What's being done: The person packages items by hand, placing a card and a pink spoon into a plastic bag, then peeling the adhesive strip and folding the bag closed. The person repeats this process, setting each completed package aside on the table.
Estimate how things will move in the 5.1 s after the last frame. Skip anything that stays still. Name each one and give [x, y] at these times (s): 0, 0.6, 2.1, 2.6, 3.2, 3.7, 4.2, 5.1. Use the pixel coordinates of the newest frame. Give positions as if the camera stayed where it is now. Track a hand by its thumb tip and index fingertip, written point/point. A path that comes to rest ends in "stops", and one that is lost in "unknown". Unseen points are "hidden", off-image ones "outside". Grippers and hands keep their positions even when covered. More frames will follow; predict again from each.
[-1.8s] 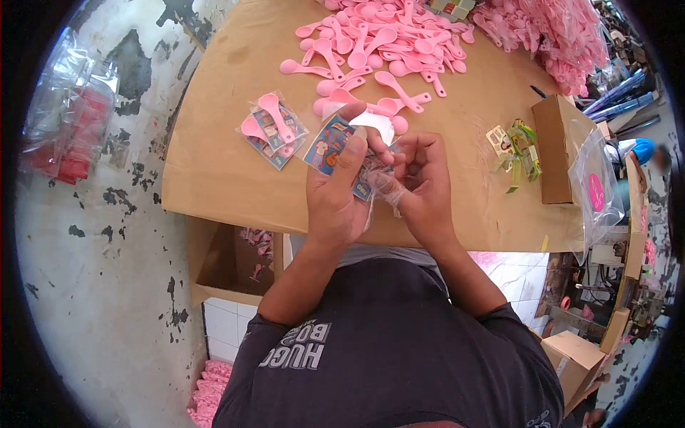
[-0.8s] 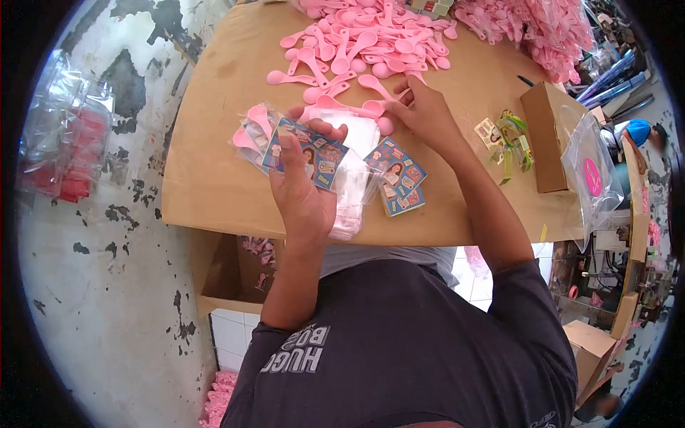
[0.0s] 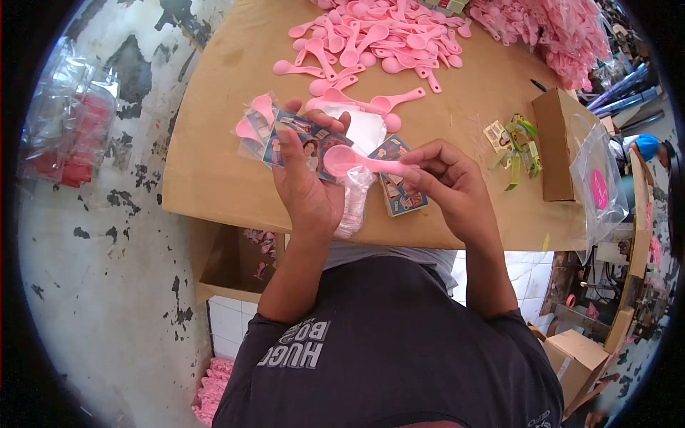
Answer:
blue printed card: [306, 148] [315, 137] [354, 137] [347, 142] [392, 168] [405, 185] [399, 198] [394, 180]
clear plastic bag: [312, 152] [322, 143] [362, 145] [353, 150] [405, 179] [407, 181] [400, 194] [394, 180]
pink plastic spoon: [366, 164] [383, 162] [355, 124] [333, 124] [394, 156] [396, 216] [385, 232] [387, 208]
left hand: [277, 128]/[297, 98] [300, 116]/[318, 88] [366, 127]/[400, 118] [346, 125]/[380, 114] [369, 134]/[402, 128] [421, 176]/[418, 143] [409, 187]/[398, 124] [403, 166]/[403, 145]
right hand: [407, 171]/[410, 162] [425, 174]/[426, 167] [398, 168]/[415, 158] [403, 187]/[401, 176] [420, 180]/[414, 168] [442, 153]/[437, 139] [429, 137]/[427, 119] [435, 159]/[429, 150]

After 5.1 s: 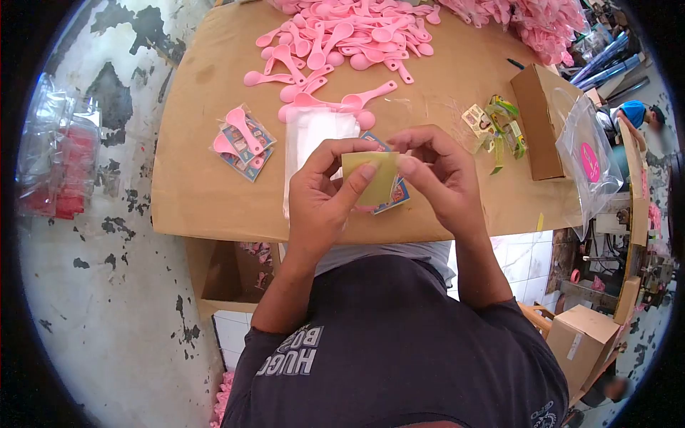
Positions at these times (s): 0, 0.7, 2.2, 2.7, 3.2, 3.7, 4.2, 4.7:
blue printed card: [370, 178] [381, 197] [236, 142] stops
clear plastic bag: [370, 178] [381, 199] [234, 141] stops
pink plastic spoon: [364, 208] [382, 232] [228, 140] stops
blue printed card: [379, 148] [379, 148] [407, 137] [318, 192] [346, 174] [366, 170] [342, 178] [307, 148]
clear plastic bag: hidden hidden [320, 171] [264, 178] [261, 159] [294, 154] [317, 164] [324, 158]
left hand: [372, 163]/[371, 142] [345, 175]/[352, 166] [304, 163]/[297, 164] [260, 153]/[262, 154] [264, 155]/[268, 139] [294, 144]/[296, 125] [322, 156]/[327, 136] [330, 156]/[331, 134]
right hand: [405, 152]/[398, 143] [415, 169]/[407, 166] [408, 141]/[413, 137] [331, 201]/[339, 187] [363, 182]/[359, 174] [383, 176]/[378, 168] [363, 185]/[357, 174] [355, 153]/[357, 144]

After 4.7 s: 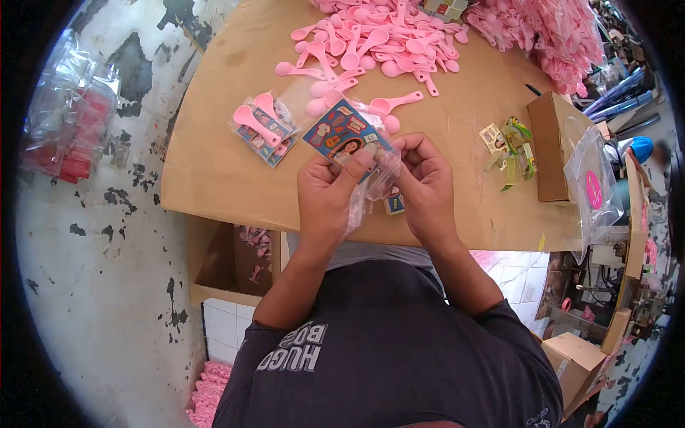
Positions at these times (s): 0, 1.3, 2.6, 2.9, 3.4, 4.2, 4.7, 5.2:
blue printed card: [346, 139] [332, 159] [307, 139] [348, 155] [346, 155] [406, 166] [387, 190] [403, 198]
clear plastic bag: [356, 152] [343, 169] [311, 141] [355, 160] [356, 165] [408, 151] [389, 182] [404, 194]
pink plastic spoon: [394, 102] [394, 102] [377, 169] [348, 152] [341, 147] [414, 129] [393, 158] [413, 178]
left hand: [363, 151]/[365, 131] [331, 134]/[336, 103] [267, 115]/[295, 92] [296, 116]/[332, 98] [319, 118]/[349, 106] [362, 123]/[383, 106] [394, 162]/[381, 119] [409, 184]/[402, 129]
right hand: [388, 151]/[390, 143] [365, 173]/[385, 159] [410, 187]/[404, 174] [389, 178]/[390, 157] [385, 177]/[395, 144] [417, 154]/[426, 107] [416, 134]/[415, 110] [437, 130]/[440, 119]

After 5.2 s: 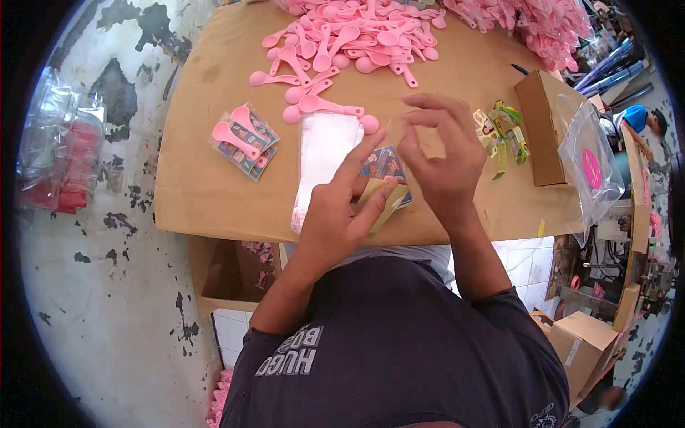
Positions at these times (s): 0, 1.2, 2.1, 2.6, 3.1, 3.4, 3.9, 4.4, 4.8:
blue printed card: [382, 202] [378, 192] [296, 144] [251, 135] [234, 136] stops
clear plastic bag: [382, 198] [378, 190] [295, 144] [250, 133] [233, 134] stops
pink plastic spoon: [390, 180] [370, 163] [290, 152] [248, 123] [231, 131] stops
blue printed card: [384, 171] [384, 171] [384, 171] [379, 181] [440, 139] [443, 121] [413, 131] [395, 149] [391, 161]
clear plastic bag: hidden hidden hidden hidden hidden [304, 163] [277, 169] [282, 161] [290, 158]
left hand: [387, 186]/[374, 130] [342, 174]/[351, 168] [280, 164]/[273, 144] [269, 161]/[267, 143] [291, 161]/[281, 159] [308, 165]/[295, 172] [269, 157]/[270, 157] [294, 161]/[295, 154] [289, 165]/[297, 163]
right hand: [410, 127]/[411, 116] [402, 157]/[390, 158] [374, 161]/[380, 137] [387, 180]/[405, 167] [433, 146]/[430, 141] [444, 128]/[442, 116] [421, 134]/[413, 128] [404, 163]/[398, 159] [400, 168]/[394, 164]

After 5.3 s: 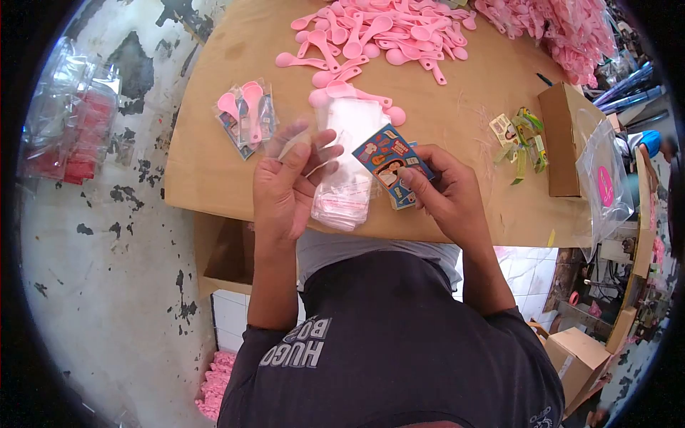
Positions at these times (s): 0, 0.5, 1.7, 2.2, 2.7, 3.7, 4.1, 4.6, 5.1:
blue printed card: [392, 160] [395, 157] [383, 165] [386, 159] [315, 153] [301, 156] [263, 170] [319, 177] [379, 156]
clear plastic bag: [305, 144] [332, 132] [359, 142] [393, 167] [323, 160] [309, 159] [268, 171] [328, 181] [384, 165]
pink plastic spoon: [356, 94] [356, 94] [356, 94] [356, 94] [356, 94] [366, 91] [405, 79] [372, 198] [368, 143]
left hand: [295, 139]/[304, 125] [350, 137]/[352, 121] [362, 122]/[346, 77] [392, 133]/[395, 95] [289, 111]/[309, 99] [269, 127]/[290, 109] [220, 153]/[240, 123] [275, 157]/[307, 118] [359, 118]/[383, 103]
right hand: [404, 167]/[401, 159] [411, 167]/[403, 163] [397, 164]/[395, 164] [401, 169]/[417, 173] [385, 194]/[389, 189] [382, 93]/[386, 85] [423, 92]/[429, 85] [405, 224]/[402, 205] [403, 179]/[422, 148]

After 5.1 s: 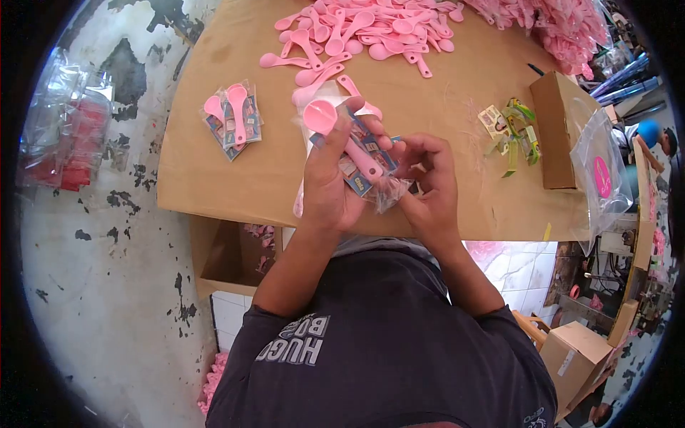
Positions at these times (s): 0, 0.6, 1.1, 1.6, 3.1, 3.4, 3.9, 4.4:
blue printed card: [355, 152] [370, 161] [389, 178] [399, 196] [383, 181] [390, 174] [389, 183] [383, 173]
clear plastic bag: [362, 160] [375, 175] [392, 167] [404, 189] [383, 181] [391, 175] [388, 185] [384, 174]
pink plastic spoon: [345, 139] [363, 143] [388, 216] [390, 231] [376, 209] [389, 200] [388, 213] [390, 195]
left hand: [332, 114]/[359, 97] [354, 112]/[390, 104] [388, 152]/[392, 125] [402, 181]/[397, 127] [382, 161]/[383, 141] [385, 155]/[386, 143] [356, 168]/[362, 161] [375, 186]/[375, 157]
right hand: [383, 174]/[402, 142] [392, 174]/[376, 159] [401, 173]/[423, 112] [429, 138]/[435, 117] [525, 115]/[532, 120] [433, 153]/[422, 141] [424, 157]/[414, 158] [410, 162]/[428, 131]

